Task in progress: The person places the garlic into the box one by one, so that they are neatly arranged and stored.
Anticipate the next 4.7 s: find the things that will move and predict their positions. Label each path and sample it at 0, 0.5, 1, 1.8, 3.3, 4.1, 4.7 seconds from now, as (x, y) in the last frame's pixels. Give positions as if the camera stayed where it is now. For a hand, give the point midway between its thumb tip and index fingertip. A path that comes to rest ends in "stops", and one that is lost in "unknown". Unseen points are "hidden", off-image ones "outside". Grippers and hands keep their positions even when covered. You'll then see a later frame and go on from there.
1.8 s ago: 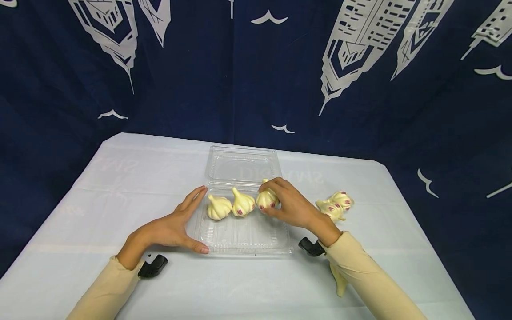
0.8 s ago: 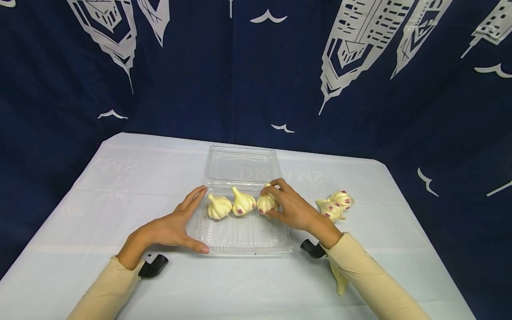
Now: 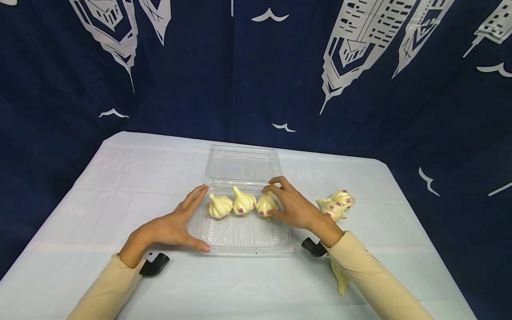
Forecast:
right hand: (270, 203) (273, 202) (299, 196) (330, 204) (329, 210) (329, 208) (323, 206)

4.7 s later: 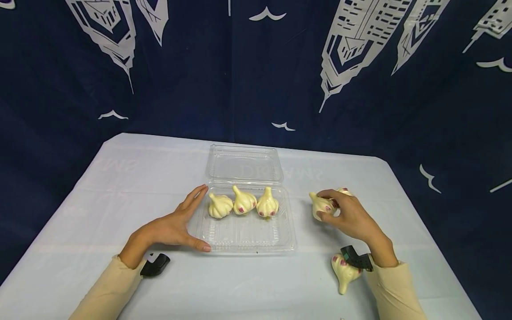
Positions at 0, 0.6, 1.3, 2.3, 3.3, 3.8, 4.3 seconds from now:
white garlic bulb: (322, 206) (315, 203) (299, 207) (256, 222) (216, 230) (212, 234) (210, 232)
right hand: (323, 205) (313, 202) (296, 209) (251, 225) (218, 234) (214, 235) (214, 235)

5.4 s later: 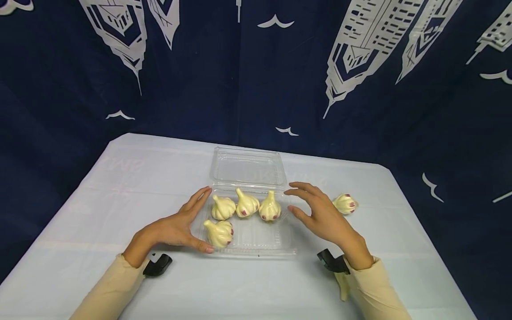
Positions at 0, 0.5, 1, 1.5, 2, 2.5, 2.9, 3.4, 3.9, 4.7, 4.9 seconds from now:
white garlic bulb: (345, 204) (345, 204) (345, 204) (345, 204) (340, 203) (339, 204) (338, 204) (336, 202) (331, 201) (320, 201) (315, 203)
right hand: (292, 201) (322, 195) (332, 199) (337, 202) (341, 200) (343, 203) (342, 203) (339, 201) (334, 200) (322, 202) (317, 203)

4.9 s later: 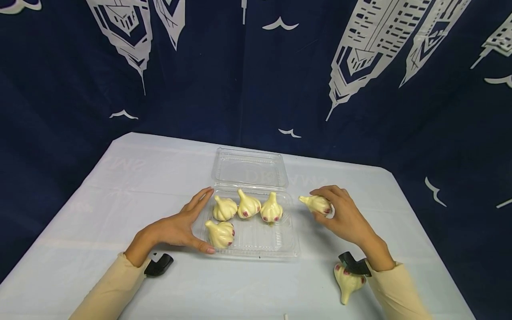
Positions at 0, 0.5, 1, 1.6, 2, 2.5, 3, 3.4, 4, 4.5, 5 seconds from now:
white garlic bulb: (318, 204) (299, 208) (282, 212) (268, 217) (260, 222) (252, 229) (248, 231) stops
right hand: (319, 205) (298, 208) (281, 212) (266, 218) (259, 223) (250, 227) (246, 230) (246, 230) (246, 229) (256, 227) (291, 224)

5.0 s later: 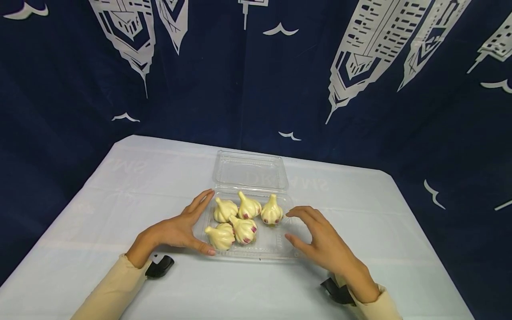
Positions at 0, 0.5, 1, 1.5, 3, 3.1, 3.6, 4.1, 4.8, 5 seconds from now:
white garlic bulb: (348, 278) (348, 278) (348, 278) (351, 280) (341, 251) (335, 244) (297, 229) (277, 231) (272, 236) (272, 237)
right hand: (292, 226) (331, 247) (338, 271) (344, 280) (333, 249) (328, 243) (294, 227) (275, 227) (270, 230) (272, 230)

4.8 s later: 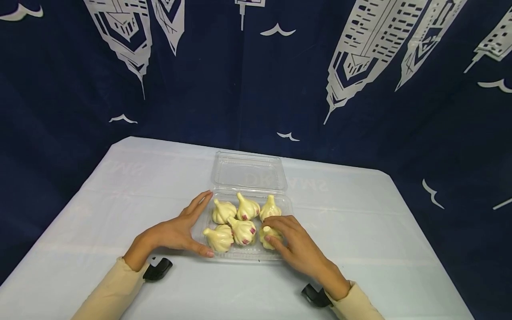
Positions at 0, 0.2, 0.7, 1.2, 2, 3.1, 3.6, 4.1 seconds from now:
clear plastic clamshell box: (249, 206) (249, 206) (249, 206) (249, 206) (249, 203) (253, 212) (251, 221) (250, 225)
right hand: (269, 231) (270, 231) (280, 220) (293, 180) (290, 180) (313, 191) (311, 231) (303, 247)

